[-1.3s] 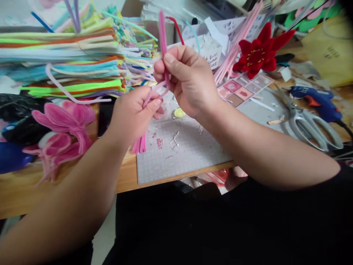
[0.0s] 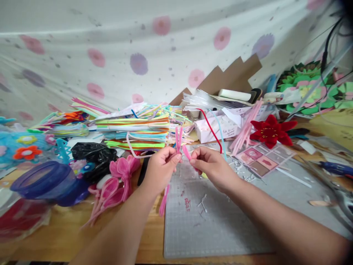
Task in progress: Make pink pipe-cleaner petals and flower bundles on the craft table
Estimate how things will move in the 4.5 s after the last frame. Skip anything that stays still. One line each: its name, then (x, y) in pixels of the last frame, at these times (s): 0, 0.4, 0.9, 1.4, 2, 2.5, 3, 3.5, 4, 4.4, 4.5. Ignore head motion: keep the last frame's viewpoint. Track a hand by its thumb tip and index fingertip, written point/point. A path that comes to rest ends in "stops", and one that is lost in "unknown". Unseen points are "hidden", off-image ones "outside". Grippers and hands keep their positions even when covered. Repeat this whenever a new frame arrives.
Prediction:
light pink pipe-cleaner bunch: (179, 147) (175, 147) (175, 149) (182, 154) (193, 171) outside outside outside outside (145, 258) (146, 258)
short pink pipe-cleaner pieces: (187, 154) (183, 160) (184, 161) hidden hidden hidden hidden hidden hidden hidden hidden
left hand: (181, 155)/(180, 160) (179, 153)/(179, 155) (176, 153)/(175, 153) (181, 159)/(183, 159) (178, 179)/(189, 170) outside outside outside (133, 264)/outside (150, 252)/(157, 249) (150, 254)/(157, 247)
right hand: (190, 161)/(194, 163) (189, 169)/(191, 169) (191, 169)/(192, 170) (190, 168)/(193, 170) (188, 166)/(191, 170) outside/(168, 263) (184, 209)/(180, 182) (158, 240)/(161, 248) (162, 210)/(162, 215) outside outside

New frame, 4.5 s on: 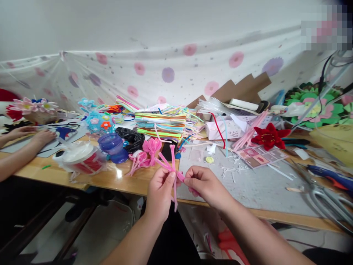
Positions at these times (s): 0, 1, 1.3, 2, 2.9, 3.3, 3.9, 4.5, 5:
light pink pipe-cleaner bunch: (173, 174) (178, 175) (181, 180) (184, 179) (185, 177) (186, 182) (176, 176) stops
left hand: (176, 172)/(177, 174) (176, 172)/(177, 171) (183, 179)/(185, 177) (183, 180)/(185, 183) (187, 180)/(189, 186) (190, 188)/(190, 192) (178, 179)/(178, 185) stops
right hand: (183, 179)/(188, 184) (183, 176)/(188, 182) (187, 174)/(190, 180) (191, 169)/(191, 176) (189, 171)/(185, 171) (186, 178)/(187, 185) (207, 163)/(203, 164) (217, 157)/(213, 158) (234, 150)/(229, 150)

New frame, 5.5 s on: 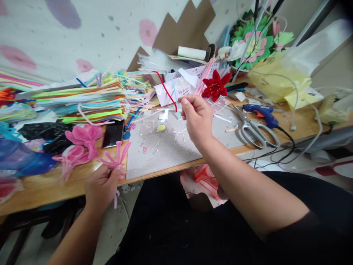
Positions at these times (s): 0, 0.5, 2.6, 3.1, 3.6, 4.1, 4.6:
light pink pipe-cleaner bunch: (117, 163) (117, 163) (119, 162) (112, 168) (104, 175) (130, 177) (141, 187)
multicolored pipe-cleaner bundle: hidden hidden hidden outside (27, 263) (127, 212) (158, 180)
right hand: (184, 100)/(180, 102) (193, 93)/(187, 95) outside (11, 247)/outside (144, 148)/(139, 152) (191, 127)/(184, 132) (180, 158)/(181, 131)

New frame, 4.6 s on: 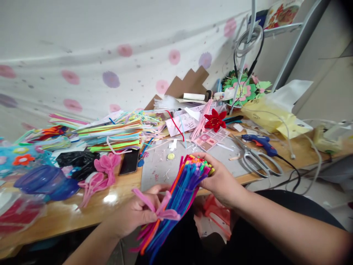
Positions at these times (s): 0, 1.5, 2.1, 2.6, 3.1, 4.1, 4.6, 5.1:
light pink pipe-cleaner bunch: (160, 211) (178, 218) (185, 219) (179, 222) (173, 223) hidden hidden (160, 206)
multicolored pipe-cleaner bundle: (175, 202) (185, 195) (192, 204) (189, 204) (187, 202) hidden hidden (173, 195)
left hand: (162, 216)/(163, 218) (178, 219)/(188, 215) (181, 217)/(190, 218) (179, 221)/(188, 213) (181, 218)/(189, 222) unknown
right hand: (192, 183)/(192, 160) (200, 197)/(185, 174) (189, 194)/(188, 195) (196, 204)/(193, 197) (197, 211)/(189, 189) (205, 214)/(196, 188) (205, 192)/(209, 192) (192, 193)/(196, 195)

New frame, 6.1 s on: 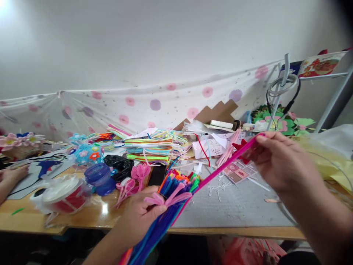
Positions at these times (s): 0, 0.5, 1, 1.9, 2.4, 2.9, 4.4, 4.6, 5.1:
light pink pipe-cleaner bunch: (165, 201) (165, 127) (162, 129) (151, 155) (151, 157) (151, 159) (217, 198) (217, 197) (187, 195)
multicolored pipe-cleaner bundle: (160, 213) (115, 129) (146, 133) (150, 137) stops
long magenta pipe cleaner: (216, 173) hidden hidden (251, 207) (249, 210) (246, 211) (219, 215) (215, 218) (185, 212)
long black pipe cleaner: hidden hidden hidden (252, 199) (250, 203) (247, 202) hidden (228, 199) (194, 202)
left hand: (165, 201)/(162, 212) (160, 126)/(156, 129) (161, 133)/(159, 135) (159, 154)/(159, 154) unknown

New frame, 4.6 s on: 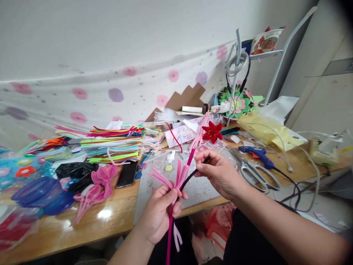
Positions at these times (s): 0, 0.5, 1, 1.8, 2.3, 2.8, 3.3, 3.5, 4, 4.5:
light pink pipe-cleaner bunch: (175, 186) (148, 191) (99, 190) (106, 161) (105, 164) (101, 166) (104, 165) (105, 165) (105, 165) (97, 171)
long magenta pipe cleaner: (172, 208) (145, 211) (101, 205) (111, 178) (111, 178) (108, 187) (110, 188) (111, 188) (111, 185) (107, 189)
long black pipe cleaner: (183, 186) (153, 197) (154, 128) (90, 127) (97, 124) (71, 125) (66, 133) (80, 136) (77, 130) outside
left hand: (179, 189)/(177, 194) (153, 193)/(152, 197) (106, 192)/(108, 195) (109, 160)/(111, 163) (109, 163)/(111, 166) (104, 166)/(109, 168) (104, 165)/(112, 167) (107, 165)/(114, 167) (106, 164)/(112, 167) (97, 167)/(108, 169)
right hand: (196, 166)/(198, 159) (183, 175)/(183, 178) (192, 128)/(193, 129) (133, 137)/(137, 139) (132, 128)/(133, 129) (121, 134)/(125, 136) (124, 140)/(131, 143) (128, 144)/(133, 147) (120, 140)/(126, 143) unknown

